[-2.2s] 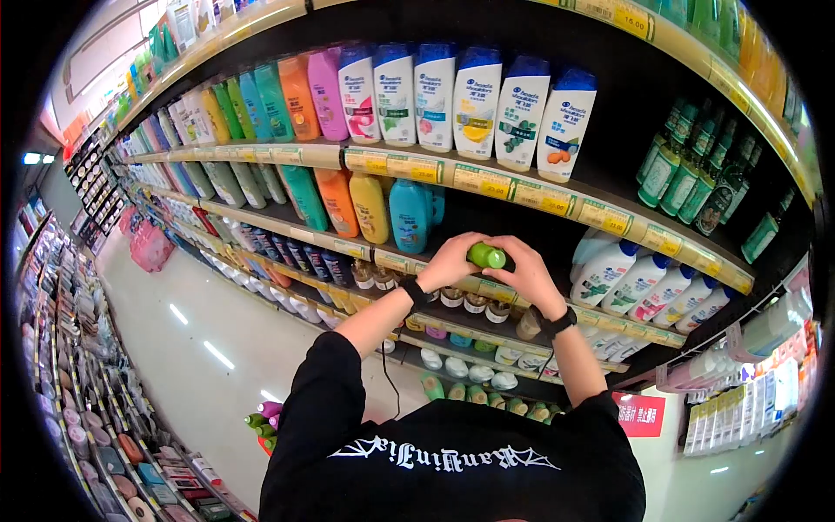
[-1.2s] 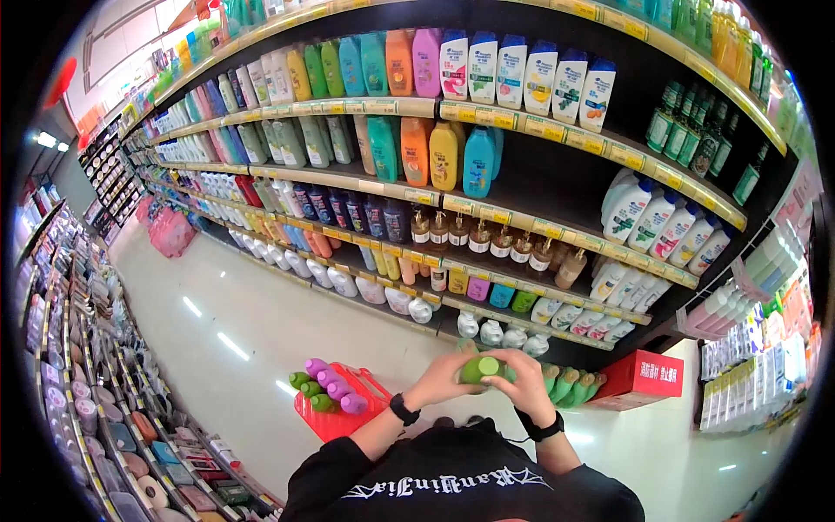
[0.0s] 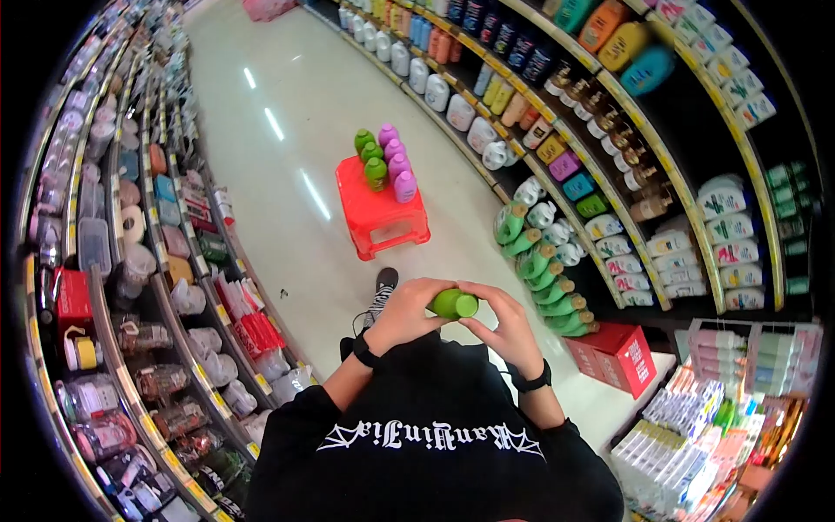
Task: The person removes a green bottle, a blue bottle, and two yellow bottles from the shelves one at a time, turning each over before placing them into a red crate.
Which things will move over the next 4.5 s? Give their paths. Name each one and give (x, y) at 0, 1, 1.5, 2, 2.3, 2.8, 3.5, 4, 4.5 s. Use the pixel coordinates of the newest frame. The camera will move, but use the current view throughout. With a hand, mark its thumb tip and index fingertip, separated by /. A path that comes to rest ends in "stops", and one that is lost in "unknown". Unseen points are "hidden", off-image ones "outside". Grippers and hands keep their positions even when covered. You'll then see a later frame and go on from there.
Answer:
green shampoo bottle: (453, 304) (376, 190) (378, 183) (384, 179) stops
left hand: (452, 317)/(455, 285) (379, 202)/(375, 184) (380, 196)/(372, 180) (371, 175)/(371, 156) (389, 171)/(393, 154) (431, 183)/(440, 171) (530, 225)/(540, 212) (591, 231)/(601, 216) (621, 161)/(625, 144)
right hand: (463, 321)/(465, 288) (380, 194)/(378, 178) (385, 186)/(380, 176) (398, 161)/(399, 151) (494, 187)/(495, 195) (522, 237)/(516, 242) (610, 272)/(602, 270) (632, 299)/(638, 293) (657, 227)/(657, 228)

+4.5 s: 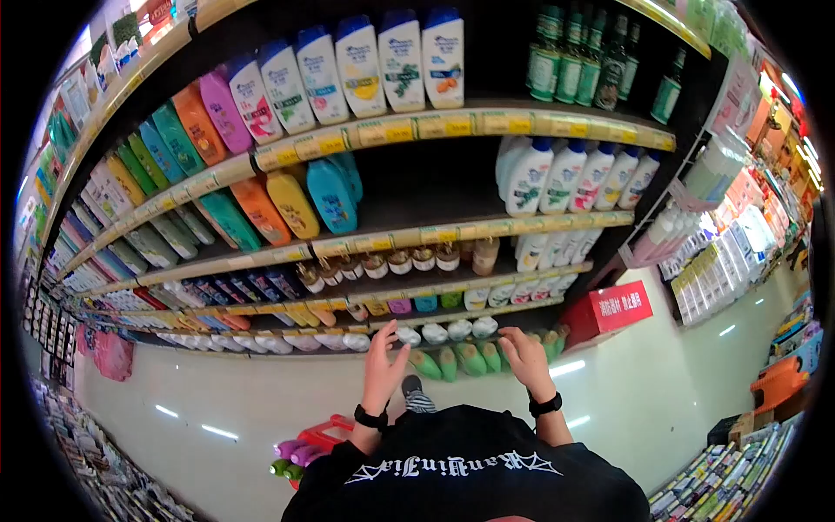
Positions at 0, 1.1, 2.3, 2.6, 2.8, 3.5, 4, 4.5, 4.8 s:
blue shampoo bottle: (331, 197) (338, 205) (526, 394) (513, 431) (484, 454) outside outside outside outside
left hand: (408, 346)/(393, 321) (339, 229)/(318, 200) (542, 418)/(522, 384) (534, 451)/(506, 425) (509, 473)/(478, 447) outside outside outside outside
right hand: (502, 341)/(503, 334) (338, 213)/(352, 186) (538, 402)/(546, 359) (528, 440)/(530, 399) (493, 467)/(488, 428) outside outside outside outside

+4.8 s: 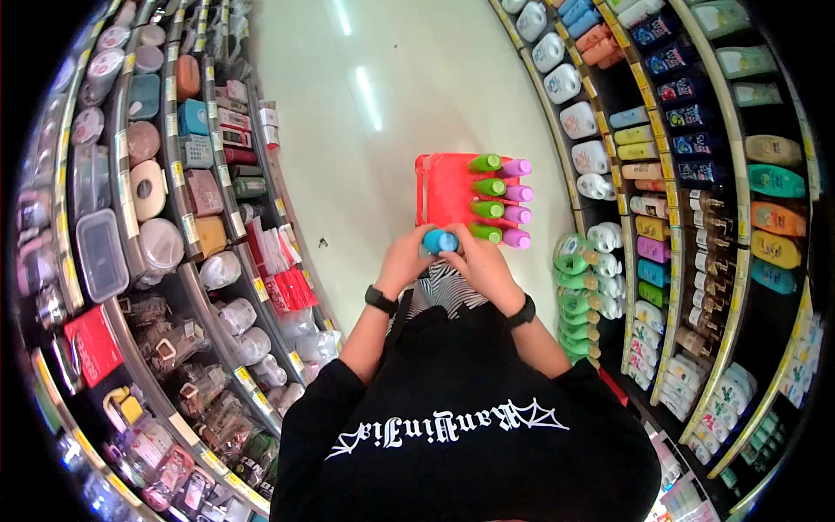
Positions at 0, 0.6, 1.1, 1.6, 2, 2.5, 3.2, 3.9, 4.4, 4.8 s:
blue shampoo bottle: (440, 243) (454, 168) stops
left hand: (436, 256)/(434, 226) (450, 187)/(442, 160) (454, 188)/(450, 166) (412, 269)/(420, 240) (398, 364)/(412, 343) (464, 426)/(489, 413) (534, 473)/(557, 470) (598, 446)/(621, 442) (646, 416)/(667, 400) (671, 392)/(692, 373)
right hand: (444, 256)/(449, 232) (456, 174)/(459, 159) (454, 175)/(462, 152) (478, 237)/(494, 214) (480, 348)/(502, 334) (518, 431)/(534, 425) (551, 486)/(559, 484) (599, 464)/(605, 462) (645, 418)/(650, 414) (676, 385)/(682, 381)

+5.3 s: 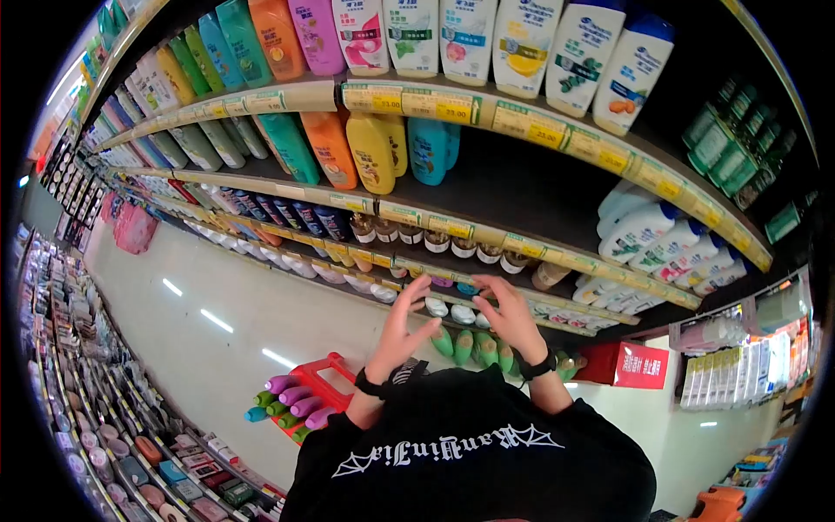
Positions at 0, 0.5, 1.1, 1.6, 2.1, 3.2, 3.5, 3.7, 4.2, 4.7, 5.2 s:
blue shampoo bottle: (427, 151) (427, 151) (429, 163) (479, 221) (442, 328) outside outside outside outside (212, 500) (210, 474)
left hand: (438, 322)/(424, 276) (435, 161)/(416, 125) (438, 172)/(426, 134) (464, 221)/(471, 189) (442, 334)/(421, 310) outside outside outside outside (224, 506)/(200, 495) (218, 481)/(200, 464)
right hand: (478, 300)/(477, 278) (449, 172)/(460, 154) (437, 156)/(449, 152) (484, 230)/(483, 192) (450, 347)/(429, 308) outside outside outside outside (195, 513)/(184, 498) (194, 488)/(187, 474)

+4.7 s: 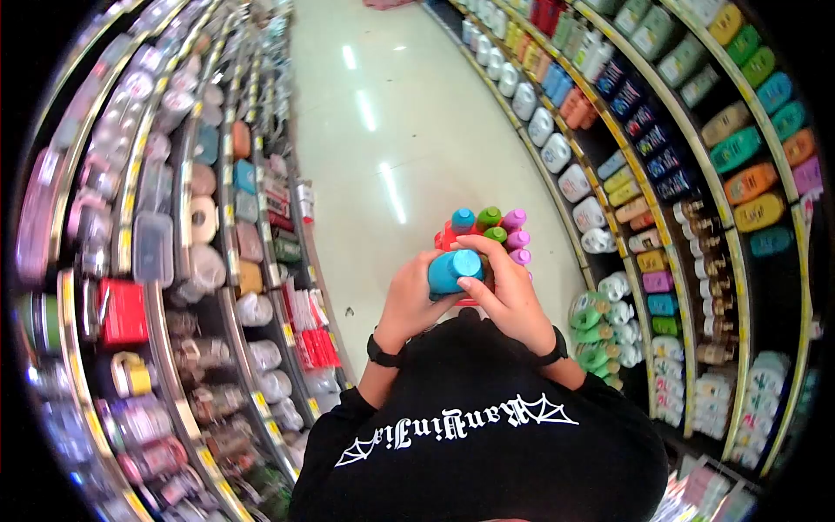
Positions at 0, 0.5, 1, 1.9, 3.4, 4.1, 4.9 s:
blue shampoo bottle: (454, 271) (443, 233) (464, 244) stops
left hand: (463, 293)/(442, 251) (437, 249)/(445, 212) (457, 258)/(457, 230) (448, 263)/(456, 250) (493, 481)/(515, 476) (585, 477)/(610, 468) (688, 386)/(705, 365)
right hand: (458, 278)/(463, 242) (437, 234)/(456, 212) (462, 246)/(468, 233) (474, 253)/(481, 246) (507, 520)/(512, 518) (578, 519)/(582, 512) (693, 424)/(691, 417)

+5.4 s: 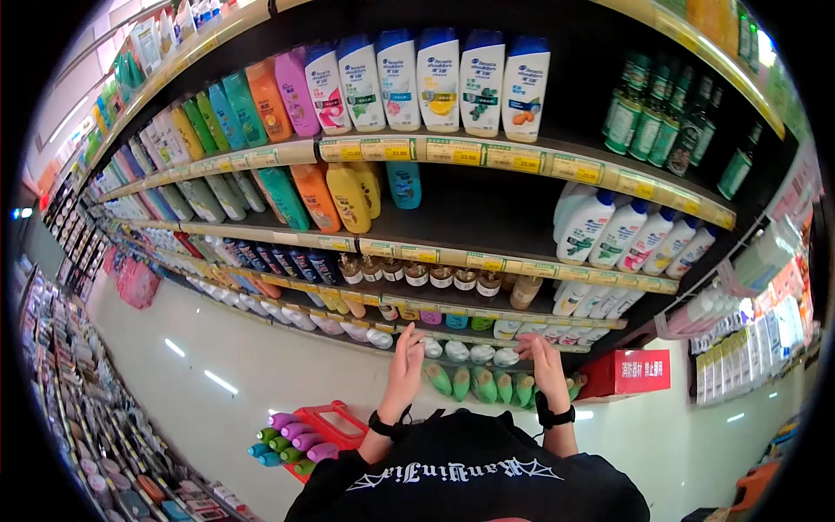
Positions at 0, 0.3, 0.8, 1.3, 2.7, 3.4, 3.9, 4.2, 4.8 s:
blue shampoo bottle: (404, 184) (404, 184) (404, 184) (409, 198) (374, 352) outside outside outside outside
left hand: (420, 348)/(411, 324) (391, 283)/(392, 267) (382, 174)/(380, 171) (401, 175)/(402, 174) (389, 359)/(359, 338) outside outside outside outside
right hand: (531, 340)/(519, 338) (502, 283)/(486, 281) (433, 175)/(432, 173) (435, 177)/(433, 178) (382, 361)/(364, 333) outside outside outside outside

